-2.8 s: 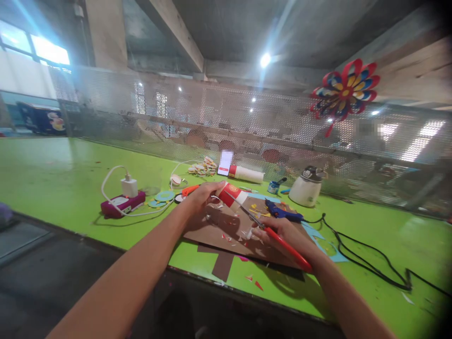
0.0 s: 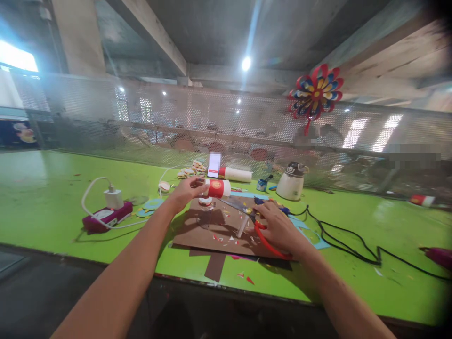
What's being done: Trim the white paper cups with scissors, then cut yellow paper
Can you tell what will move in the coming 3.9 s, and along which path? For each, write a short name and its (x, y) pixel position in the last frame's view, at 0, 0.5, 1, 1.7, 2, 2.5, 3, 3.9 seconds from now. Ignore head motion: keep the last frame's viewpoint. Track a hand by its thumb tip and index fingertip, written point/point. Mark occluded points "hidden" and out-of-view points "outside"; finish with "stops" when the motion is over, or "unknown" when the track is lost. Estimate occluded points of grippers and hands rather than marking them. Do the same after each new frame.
red and white paper cup (base part): (218, 188) (225, 189) (226, 188) (225, 187) (225, 185) (228, 184) stops
left hand: (210, 185)/(207, 182) (217, 186)/(212, 186) (217, 185)/(216, 185) (217, 184)/(212, 184) (218, 184)/(210, 183) (221, 185)/(213, 185) (223, 185)/(216, 184) (222, 190)/(218, 180)
right hand: (252, 226)/(251, 209) (251, 227)/(249, 210) (256, 225)/(249, 210) (247, 223)/(243, 220) (246, 224)/(241, 221) (246, 223)/(242, 221) (246, 225)/(241, 219) (249, 225)/(244, 224)

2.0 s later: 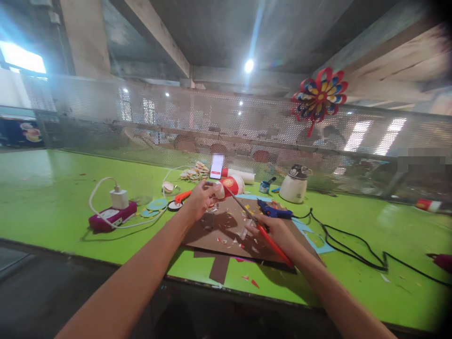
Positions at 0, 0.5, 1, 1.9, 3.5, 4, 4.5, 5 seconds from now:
left hand: (223, 185)/(215, 185) (226, 186)/(218, 186) (227, 187)/(220, 186) (227, 192)/(222, 182) (229, 191)/(224, 185) (229, 192)/(225, 186) (231, 194)/(225, 183) (230, 194)/(227, 181)

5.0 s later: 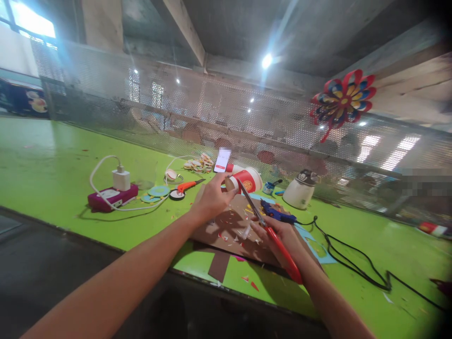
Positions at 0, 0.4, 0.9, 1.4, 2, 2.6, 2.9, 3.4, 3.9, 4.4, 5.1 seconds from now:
left hand: (238, 191)/(236, 176) (236, 180)/(235, 182) (238, 187)/(238, 183) (240, 189)/(236, 177) (239, 183)/(238, 183) (238, 187)/(238, 182) (240, 189)/(239, 180) (237, 184)/(239, 184) (240, 187)/(240, 183) (239, 190)/(238, 181) (232, 183)/(234, 185)
right hand: (254, 226)/(250, 221) (253, 226)/(250, 221) (254, 227)/(250, 221) (254, 225)/(249, 221) (255, 228)/(249, 223) (256, 229)/(249, 223) (257, 229)/(249, 223) (260, 231)/(250, 222) stops

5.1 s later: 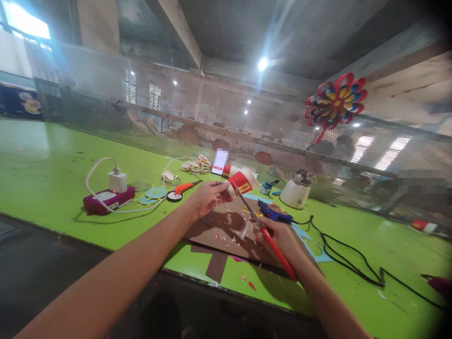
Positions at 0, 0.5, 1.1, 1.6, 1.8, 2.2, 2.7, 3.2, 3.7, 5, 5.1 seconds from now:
red and white paper cup (base part): (240, 184) (240, 184) (240, 185) (241, 185) (240, 185) (241, 186) (241, 184) (241, 184) (242, 184) (229, 188) (229, 189)
left hand: (230, 184)/(231, 186) (232, 186)/(231, 187) (234, 188)/(228, 185) (235, 193)/(230, 184) (235, 192)/(230, 183) (236, 195)/(233, 184) (238, 194)/(232, 182) (233, 187)/(230, 185) stops

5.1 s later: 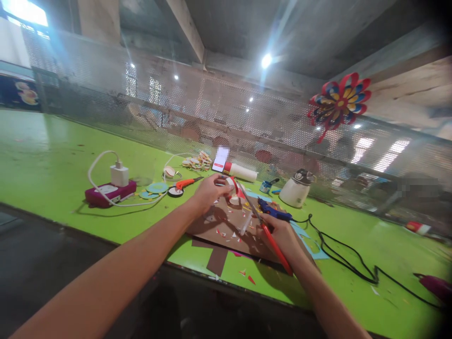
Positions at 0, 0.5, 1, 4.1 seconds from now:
large scissors with red and yellow handles: (264, 227) (263, 236) (267, 243) (267, 243)
red and white paper cup (base part): (230, 186) (212, 178) (220, 183) hidden
left hand: (234, 186)/(229, 181) (217, 173)/(214, 174) (224, 177)/(222, 179) unknown
right hand: (259, 227)/(251, 218) (260, 239)/(258, 229) (249, 190)/(246, 183) unknown

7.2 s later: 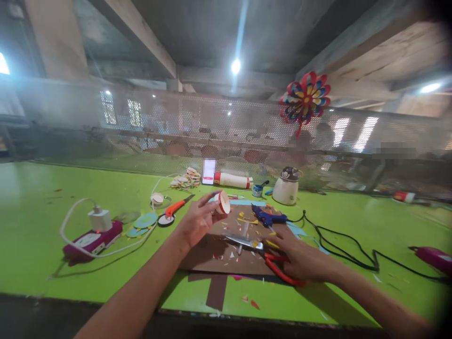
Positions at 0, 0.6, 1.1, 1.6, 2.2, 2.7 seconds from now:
large scissors with red and yellow handles: (267, 252) (277, 229) (256, 232) (256, 240) (260, 244) (260, 243)
left hand: (220, 201)/(222, 191) (225, 203)/(216, 188) (229, 207)/(223, 189) (229, 205)/(222, 190) (231, 206)/(222, 197) (228, 202)/(223, 198)
right hand: (281, 262)/(261, 240) (269, 235)/(265, 219) (245, 228)/(239, 222) (245, 239)/(243, 229) (246, 239)/(245, 239) (247, 237)/(244, 235)

